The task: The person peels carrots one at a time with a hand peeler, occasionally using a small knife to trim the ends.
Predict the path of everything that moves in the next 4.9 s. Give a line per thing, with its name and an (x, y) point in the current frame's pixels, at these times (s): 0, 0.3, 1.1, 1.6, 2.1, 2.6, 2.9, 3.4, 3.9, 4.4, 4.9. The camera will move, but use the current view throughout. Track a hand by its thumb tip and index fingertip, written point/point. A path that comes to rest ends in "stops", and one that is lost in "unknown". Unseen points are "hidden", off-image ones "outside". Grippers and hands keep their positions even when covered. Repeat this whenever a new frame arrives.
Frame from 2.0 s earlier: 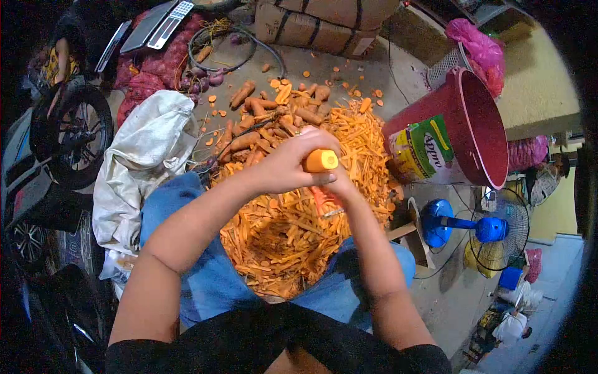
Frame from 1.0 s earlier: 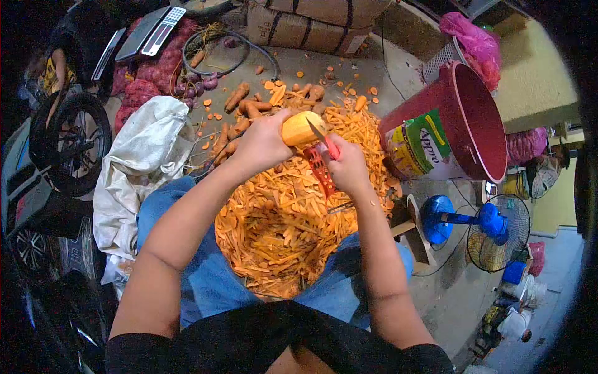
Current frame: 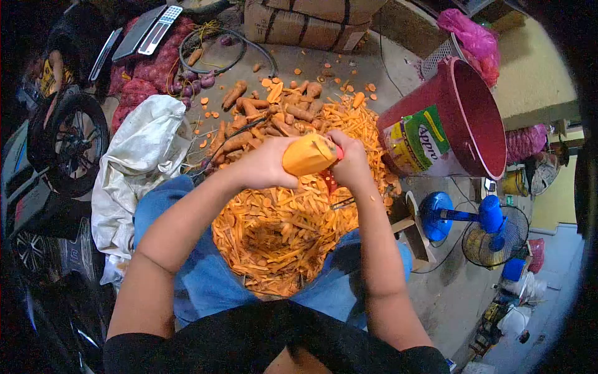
peeled tapered carrot: (307, 155) (322, 217) (292, 163) (477, 101) hidden hidden hidden hidden hidden hidden hidden
large thick carrot: (237, 141) (237, 141) (237, 141) (237, 141) (237, 141) (240, 137) (242, 135) (264, 102) (300, 201) (311, 179) (310, 177)
orange-red plastic peeler: (331, 183) (317, 164) (321, 189) (460, 160) (417, 146) (400, 141) (390, 137) (396, 148) (378, 181) (330, 156) (315, 160)
small red-handled knife: (334, 151) (318, 141) (341, 137) (490, 171) (461, 136) (439, 119) (428, 113) (440, 126) (417, 159) (377, 120) (352, 128)
left hand: (297, 178)/(312, 147) (305, 216)/(321, 201) (275, 166)/(281, 150) (274, 127)/(264, 108) (264, 153)/(259, 155) (238, 146)/(232, 134) (238, 145)/(234, 138) (246, 109)/(255, 96) (289, 142)/(308, 160) (306, 142)/(327, 154) (301, 145)/(320, 153)
right hand: (322, 155)/(326, 144) (314, 153)/(316, 150) (319, 153)/(311, 160) (482, 143)/(466, 124) (441, 124)/(427, 121) (420, 116)/(411, 116) (406, 112)/(398, 114) (417, 122)/(416, 129) (398, 149)/(392, 152) (346, 120)/(342, 135) (331, 124)/(333, 130)

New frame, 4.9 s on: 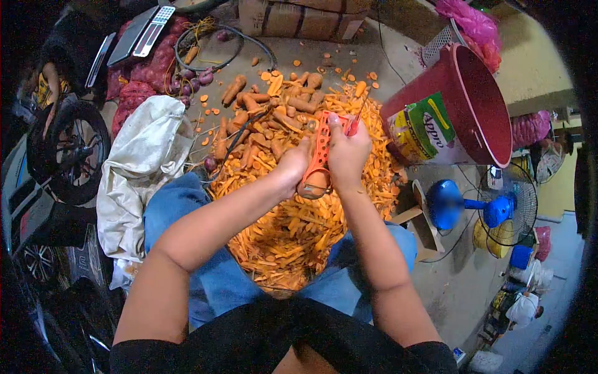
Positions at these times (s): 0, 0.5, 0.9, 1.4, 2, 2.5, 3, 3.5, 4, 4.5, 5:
large thick carrot: (315, 174) (309, 169) (313, 176) (307, 163) (322, 187) (304, 176) (307, 161) (322, 185) (325, 200) (318, 190) (311, 183)
orange-red plastic peeler: (319, 154) (361, 134) (317, 154) (353, 129) (356, 134) (308, 155) (351, 134) (383, 130) (383, 130) (354, 133) (318, 156)
small red-handled knife: (356, 120) (407, 115) (353, 125) (403, 112) (393, 121) (357, 126) (403, 118) (424, 124) (415, 124) (394, 118) (365, 126)
left hand: (304, 139)/(324, 146) (307, 141)/(324, 153) (305, 145)/(327, 155) (305, 135)/(321, 145) (324, 151)/(340, 165) (305, 138)/(324, 146) (305, 136)/(322, 148) (324, 154)/(340, 169) (330, 164)/(345, 181) (316, 151)/(335, 161) (311, 144)/(331, 157)
right hand: (334, 116)/(337, 123) (379, 106)/(378, 119) (335, 117)/(338, 123) (374, 100)/(367, 110) (375, 107)/(374, 116) (333, 119)/(333, 123) (371, 108)/(366, 115) (402, 111)/(397, 117) (400, 109)/(397, 117) (374, 107)/(372, 114) (342, 117)/(342, 124)

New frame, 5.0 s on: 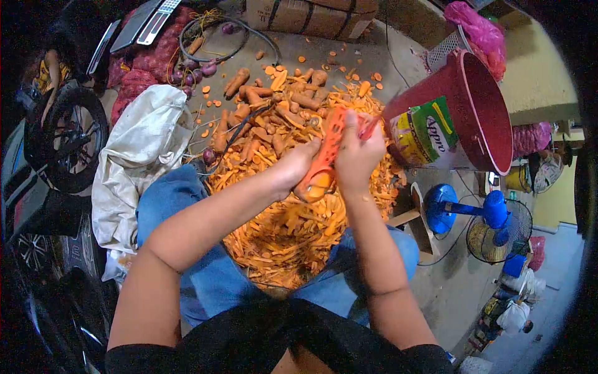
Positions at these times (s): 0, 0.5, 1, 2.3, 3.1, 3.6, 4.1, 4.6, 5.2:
large thick carrot: (317, 180) (320, 189) (300, 156) (325, 197) (312, 168) (321, 179) (308, 155) (310, 159) (320, 181)
orange-red plastic peeler: (325, 152) (399, 135) (370, 127) (395, 131) (372, 131) (388, 129) (374, 129) (362, 134) (363, 125)
small red-handled knife: (374, 124) (434, 134) (415, 119) (433, 132) (427, 121) (429, 128) (423, 144) (419, 116) (403, 115)
left hand: (317, 139)/(336, 154) (325, 154)/(341, 170) (302, 126)/(318, 138) (331, 160)/(342, 180) (312, 132)/(332, 146) (323, 148)/(337, 166) (307, 124)/(323, 137) (313, 124)/(328, 140) (324, 148)/(339, 160)
right hand: (352, 114)/(351, 121) (417, 119)/(409, 124) (395, 104)/(387, 112) (413, 115)/(407, 118) (395, 108)/(386, 116) (415, 112)/(401, 119) (407, 111)/(403, 111) (385, 105)/(378, 109) (388, 102)/(382, 106)

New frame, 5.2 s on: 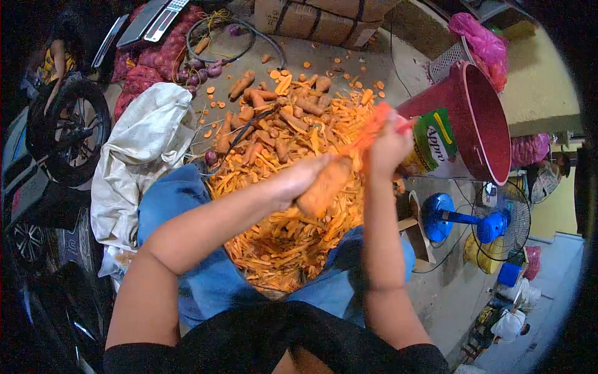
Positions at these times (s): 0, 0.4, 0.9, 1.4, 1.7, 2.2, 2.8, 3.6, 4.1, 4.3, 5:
large thick carrot: (325, 186) (315, 178) (317, 166) (321, 173) (316, 179) (314, 179) (315, 180) (332, 190) (327, 189) (325, 183) (330, 186)
orange-red plastic peeler: (368, 133) (321, 157) (355, 145) (388, 138) (326, 157) (324, 159) (324, 160) (394, 136) (375, 137) (392, 136) (374, 138)
small red-handled knife: (407, 125) (376, 141) (411, 130) (439, 132) (376, 136) (377, 146) (371, 141) (434, 134) (417, 127) (435, 133) (415, 127)
left hand: (331, 154)/(343, 167) (316, 140)/(337, 151) (317, 140)/(333, 151) (328, 148)/(340, 163) (320, 144)/(337, 157) (315, 137)/(336, 150) (322, 143)/(341, 155) (339, 161)/(350, 175) (334, 161)/(346, 173) (332, 159)/(344, 166) (339, 161)/(349, 172)
right hand: (393, 112)/(388, 116) (349, 126)/(347, 131) (383, 119)/(373, 124) (408, 120)/(399, 126) (358, 126)/(354, 131) (361, 127)/(357, 132) (353, 127)/(351, 131) (416, 122)/(406, 128) (399, 119)/(393, 122) (414, 121)/(402, 132) (399, 118)/(394, 131)

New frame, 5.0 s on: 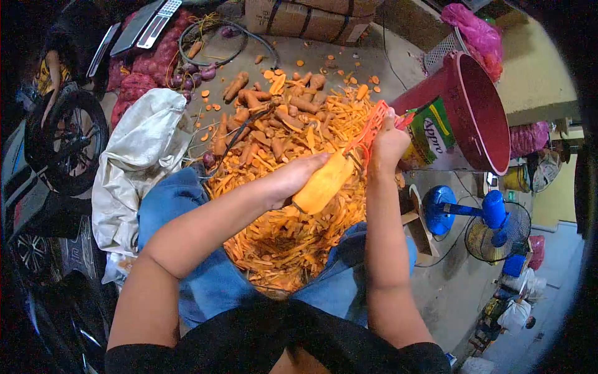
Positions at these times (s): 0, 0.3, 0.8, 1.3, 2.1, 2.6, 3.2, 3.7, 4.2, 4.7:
large thick carrot: (323, 183) (310, 177) (315, 181) (304, 162) (303, 157) (301, 157) (312, 154) (310, 158) (333, 187) (318, 165)
orange-red plastic peeler: (368, 133) (388, 131) (354, 133) (367, 145) (371, 142) (338, 139) (370, 136) (323, 149) (391, 130) (367, 133)
small red-handled knife: (409, 119) (434, 120) (394, 121) (405, 118) (413, 119) (390, 125) (418, 111) (376, 130) (430, 126) (418, 119)
left hand: (332, 157)/(343, 168) (318, 149)/(332, 157) (317, 155)/(330, 164) (319, 170)/(314, 151) (303, 131)/(315, 141) (296, 131)/(314, 142) (323, 137)/(332, 136) (310, 129)/(327, 142) (339, 164)/(348, 174) (321, 142)/(335, 156)
right hand: (392, 111)/(388, 124) (410, 116)/(401, 129) (379, 111)/(375, 115) (387, 115)/(381, 124) (392, 114)/(382, 123) (364, 112)/(358, 118) (392, 105)/(385, 118) (352, 119)/(349, 123) (411, 116)/(404, 122) (393, 111)/(385, 113)

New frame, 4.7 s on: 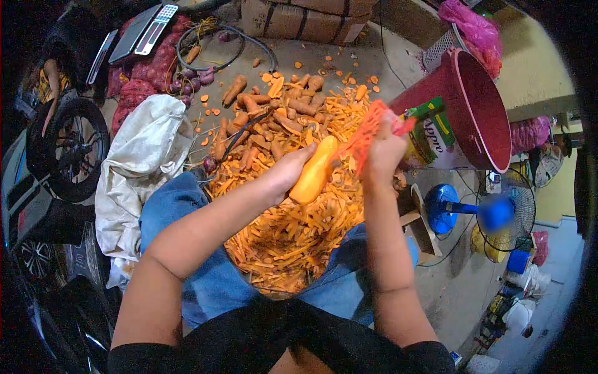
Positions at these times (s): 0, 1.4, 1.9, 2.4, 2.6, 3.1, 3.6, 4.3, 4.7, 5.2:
large thick carrot: (314, 170) (312, 176) (315, 165) (313, 170) (312, 170) (328, 203) (311, 181) (303, 167) (302, 165) (304, 161)
orange-red plastic peeler: (363, 137) (384, 134) (384, 133) (385, 133) (354, 141) (390, 134) (328, 158) (366, 155) (351, 174) (335, 193)
small red-handled knife: (414, 121) (432, 121) (429, 125) (436, 128) (410, 126) (424, 132) (377, 133) (394, 124) (356, 138) (329, 161)
left hand: (316, 147)/(332, 160) (336, 184)/(331, 158) (319, 141)/(329, 149) (314, 137)/(332, 153) (309, 139)/(329, 152) (336, 169)/(348, 193) (313, 146)/(332, 159) (322, 165)/(321, 150) (314, 145)/(328, 150) (322, 164)/(315, 141)
right hand: (389, 113)/(381, 116) (409, 113)/(397, 120) (406, 114)/(396, 120) (406, 114)/(394, 116) (379, 114)/(373, 116) (406, 119)/(399, 131) (354, 125)/(349, 129) (376, 123)/(376, 131) (355, 146)/(361, 150) (336, 173)/(342, 171)

